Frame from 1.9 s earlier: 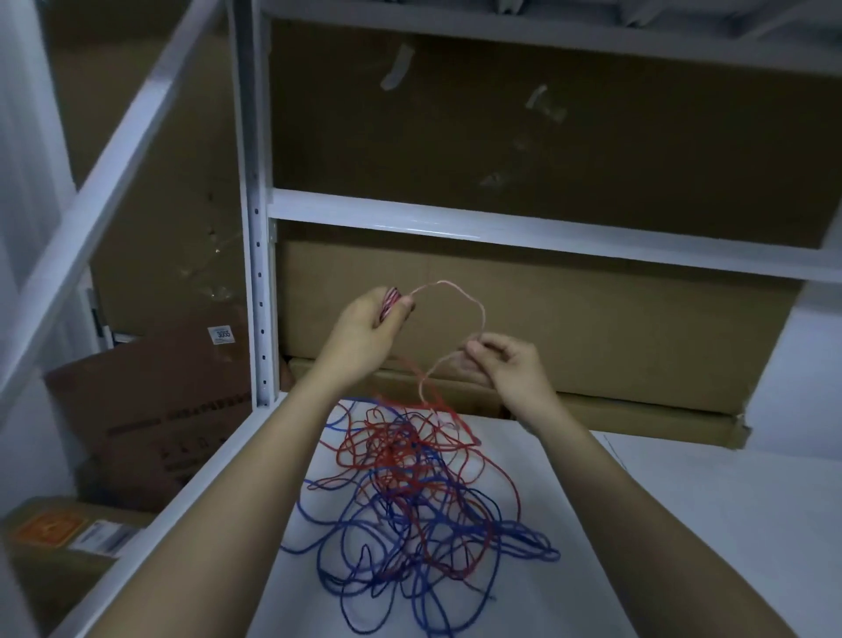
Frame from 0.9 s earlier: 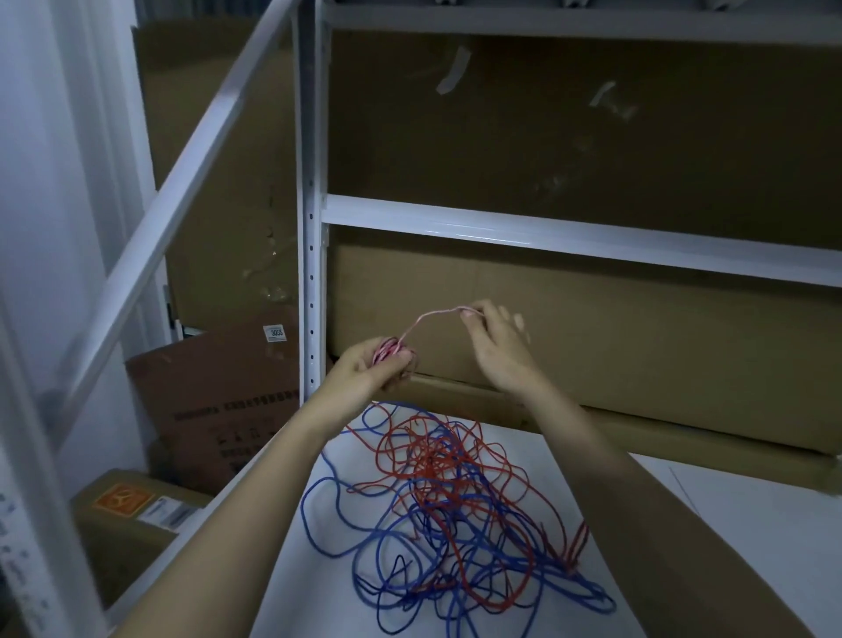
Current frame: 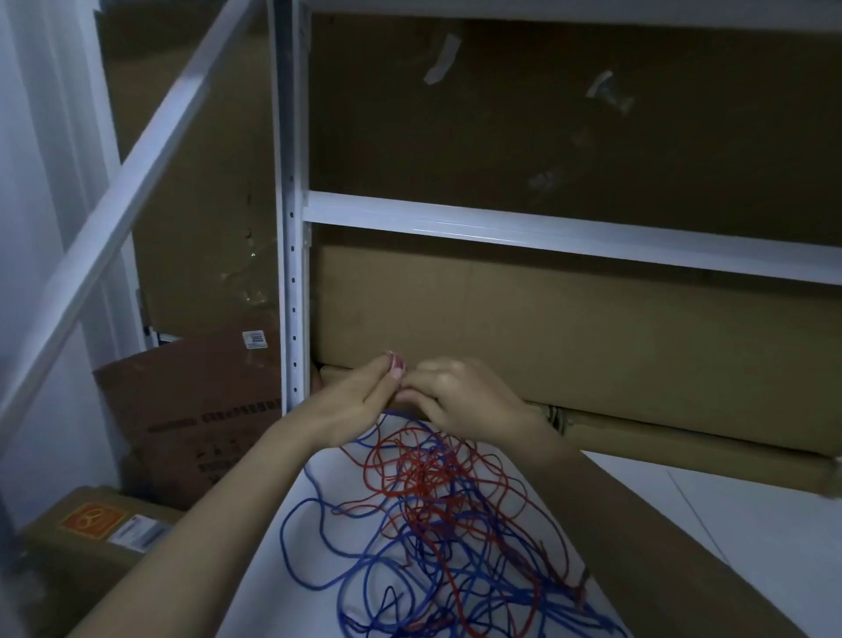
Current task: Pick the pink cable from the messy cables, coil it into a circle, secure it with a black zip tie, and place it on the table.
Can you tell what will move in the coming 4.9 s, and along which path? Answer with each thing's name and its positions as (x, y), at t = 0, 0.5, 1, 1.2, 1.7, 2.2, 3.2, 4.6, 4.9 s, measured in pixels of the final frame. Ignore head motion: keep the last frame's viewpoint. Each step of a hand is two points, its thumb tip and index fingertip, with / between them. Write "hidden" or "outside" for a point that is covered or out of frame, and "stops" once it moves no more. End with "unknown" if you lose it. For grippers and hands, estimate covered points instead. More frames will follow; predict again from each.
pink cable: (396, 366) (409, 361) (386, 336) (380, 341) (400, 341) (410, 366) (410, 394) (634, 477) outside
left hand: (401, 366)/(408, 385) (408, 340)/(407, 372) (375, 308)/(378, 345) (369, 307)/(378, 350) (395, 328)/(413, 328) (414, 357)/(438, 367) (409, 356)/(419, 390) (633, 440)/(616, 451) outside
right hand: (400, 392)/(400, 393) (422, 358)/(418, 354) (432, 354)/(430, 358) (438, 356)/(428, 350) (409, 396)/(407, 393) (404, 388)/(411, 378) (411, 376)/(401, 356) (664, 450)/(619, 439) outside

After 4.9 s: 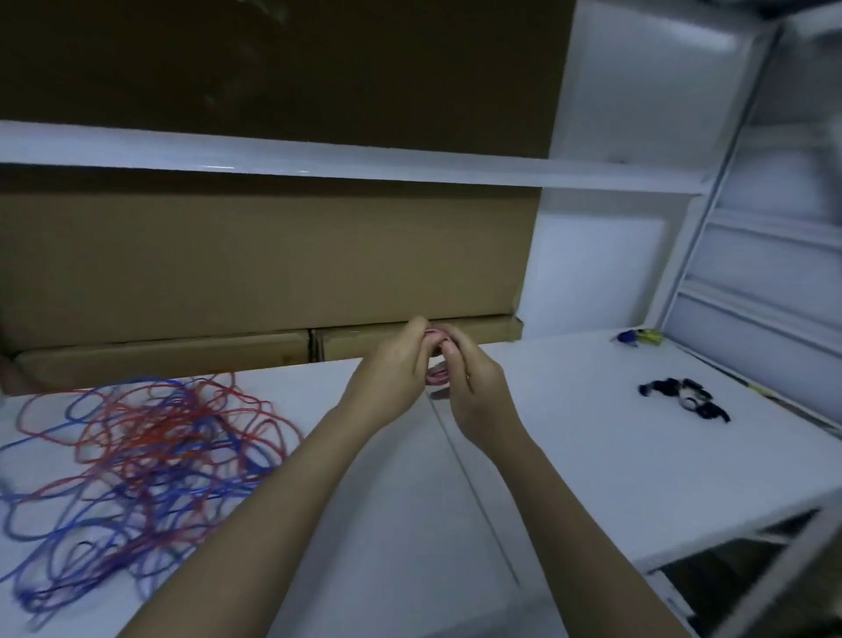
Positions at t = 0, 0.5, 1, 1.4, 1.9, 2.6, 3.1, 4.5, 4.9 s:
pink cable: (437, 357) (647, 409) (729, 402) (730, 376) (695, 374) (691, 361) (686, 367) (678, 389) (686, 384)
black zip tie: hidden hidden hidden hidden (684, 382) (677, 365) (663, 359) (656, 366) (663, 366)
left hand: (433, 331)/(433, 348) (647, 377)/(640, 399) (655, 376)/(654, 380) (686, 379)/(682, 381) (684, 385)/(680, 387) (677, 368)/(678, 370) (664, 364)/(662, 362) (654, 358)/(647, 351) (654, 363)/(661, 360)
right hand: (450, 341)/(423, 336) (664, 398)/(645, 396) (746, 390)/(727, 388) (741, 364)/(730, 371) (698, 360)/(691, 366) (689, 346)/(690, 349) (680, 355)/(682, 352) (671, 374)/(663, 379) (674, 369)/(677, 371)

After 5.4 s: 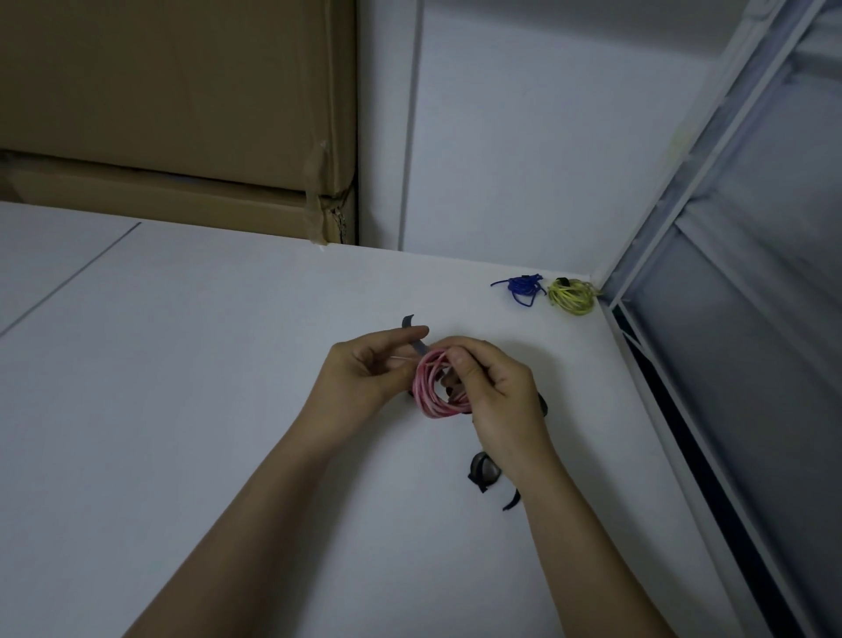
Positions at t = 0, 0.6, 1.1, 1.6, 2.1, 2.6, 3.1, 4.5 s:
pink cable: (442, 383) (439, 383) (430, 379) (419, 373) (427, 389) (433, 394) (435, 392) (425, 386)
black zip tie: (418, 343) (424, 343) (416, 340) (408, 335) (439, 345) (448, 348) (452, 368) (430, 361)
left hand: (418, 366)/(427, 330) (429, 368)/(439, 334) (422, 355)/(430, 328) (409, 349)/(420, 325) (425, 358)/(438, 346) (432, 367)/(449, 350) (428, 373)/(448, 347) (419, 357)/(430, 329)
right hand: (453, 351)/(432, 347) (456, 352)/(435, 342) (470, 351)/(443, 335) (446, 356)/(435, 347) (453, 355)/(443, 361) (448, 363)/(451, 358) (446, 366)/(447, 357) (437, 369)/(431, 348)

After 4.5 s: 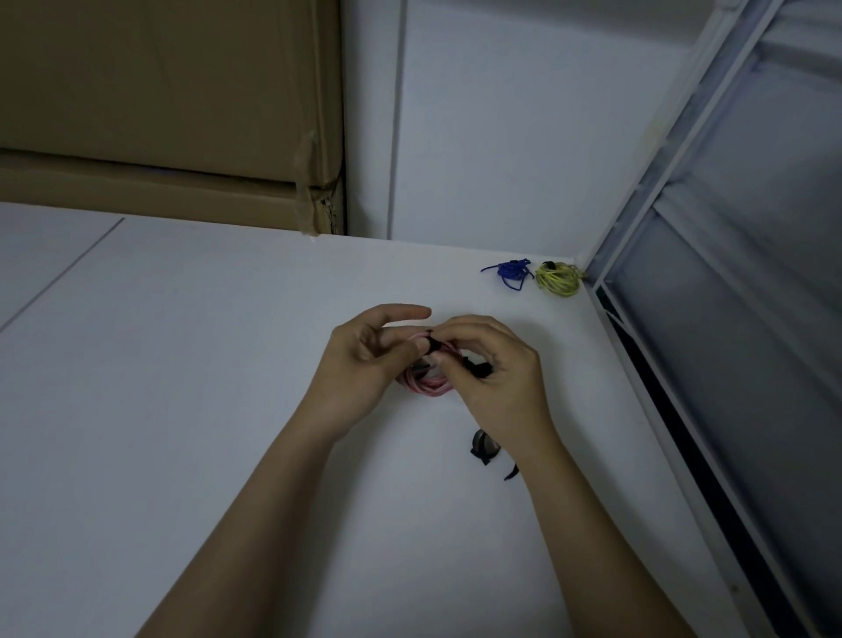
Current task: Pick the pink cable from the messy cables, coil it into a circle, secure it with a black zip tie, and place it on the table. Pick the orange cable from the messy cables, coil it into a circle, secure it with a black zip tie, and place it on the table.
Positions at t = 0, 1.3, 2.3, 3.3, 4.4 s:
pink cable: (429, 368) (437, 369) (483, 273) (475, 247) hidden
black zip tie: (433, 345) (440, 346) (469, 265) (458, 254) hidden
left hand: (423, 342)/(432, 314) (432, 346)/(444, 324) (466, 267)/(469, 262) (476, 263)/(453, 236) outside
right hand: (439, 352)/(433, 333) (444, 354)/(440, 337) (513, 258)/(497, 278) (510, 282)/(517, 252) outside

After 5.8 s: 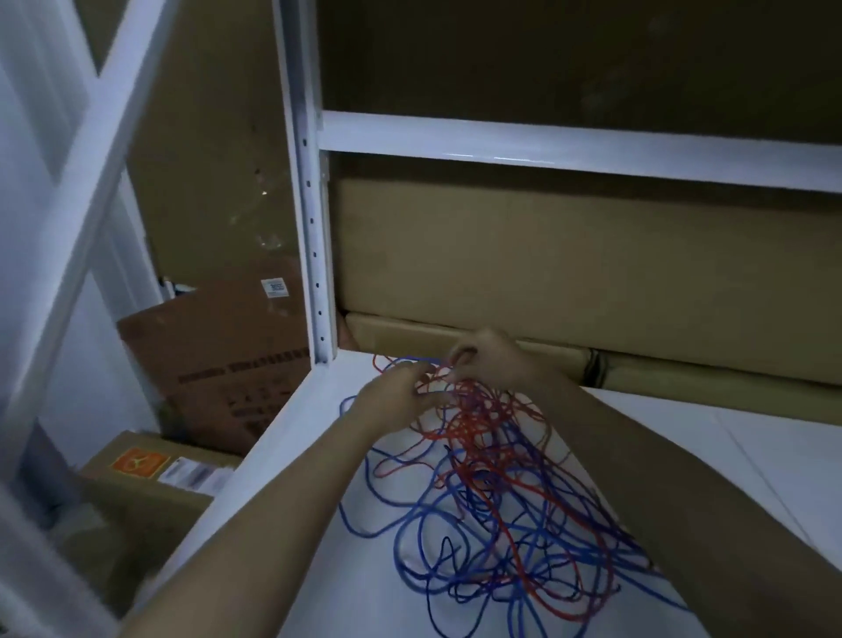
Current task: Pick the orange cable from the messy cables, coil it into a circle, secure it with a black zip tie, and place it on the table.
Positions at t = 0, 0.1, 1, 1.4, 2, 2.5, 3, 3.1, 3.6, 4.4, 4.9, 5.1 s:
orange cable: (471, 418) (477, 423) (516, 422) (506, 427) (502, 422) (504, 431) (490, 431) (486, 432) (468, 437) (504, 408) (510, 410) (514, 421)
left hand: (450, 395)/(438, 370) (457, 391)/(457, 372) (525, 266)/(528, 269) (492, 256)/(492, 257) (452, 260)/(456, 276) (486, 305)/(490, 318) (448, 408)/(441, 420) (441, 415)/(436, 425) (426, 409)/(432, 420) (453, 266)/(452, 243) (467, 192)/(471, 221) (500, 175)/(501, 207)
right hand: (451, 378)/(451, 369) (467, 363)/(467, 353) (555, 241)/(551, 224) (539, 338)/(528, 348) (554, 266)/(544, 262) (527, 325)/(542, 264) (518, 388)/(517, 403) (514, 406)/(513, 417) (478, 434)/(482, 418) (498, 283)/(494, 293) (575, 298)/(528, 287) (504, 257)/(491, 253)

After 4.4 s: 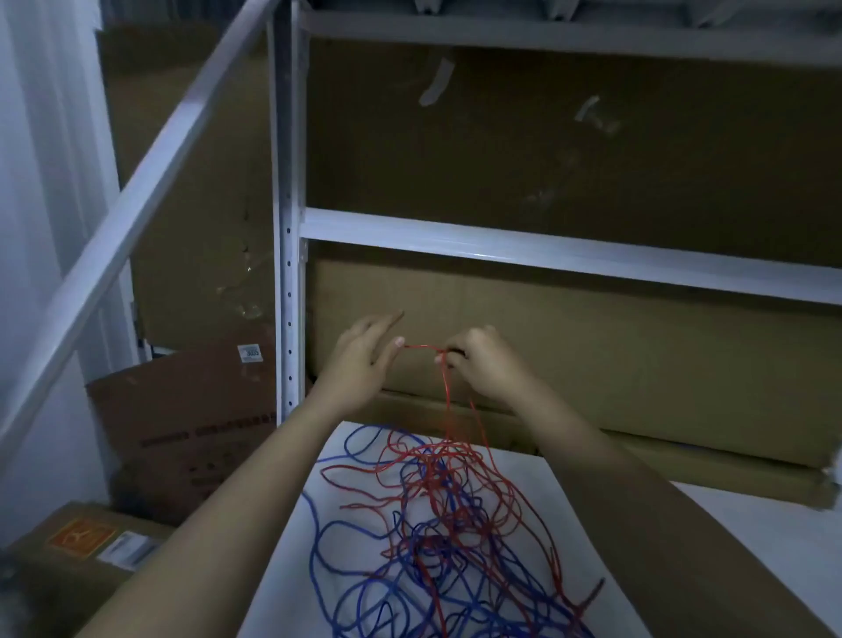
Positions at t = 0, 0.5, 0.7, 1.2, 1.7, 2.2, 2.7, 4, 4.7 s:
orange cable: (442, 467) (443, 467) (446, 477) (451, 463) (428, 511) (431, 498) (413, 516) (431, 397) (421, 413)
left hand: (399, 338)/(401, 318) (408, 280)/(413, 302) (432, 269)/(435, 293) (419, 238)/(430, 268) (386, 333)/(404, 327) (405, 395)/(429, 424) (400, 382)/(414, 383) (385, 271)/(402, 290) (378, 271)/(396, 284)
right hand: (439, 353)/(437, 362) (504, 368)/(468, 357) (439, 332)/(432, 328) (468, 240)/(451, 242) (397, 416)/(389, 405) (423, 375)/(433, 378) (396, 456)/(389, 465) (480, 255)/(469, 257) (461, 218)/(447, 224)

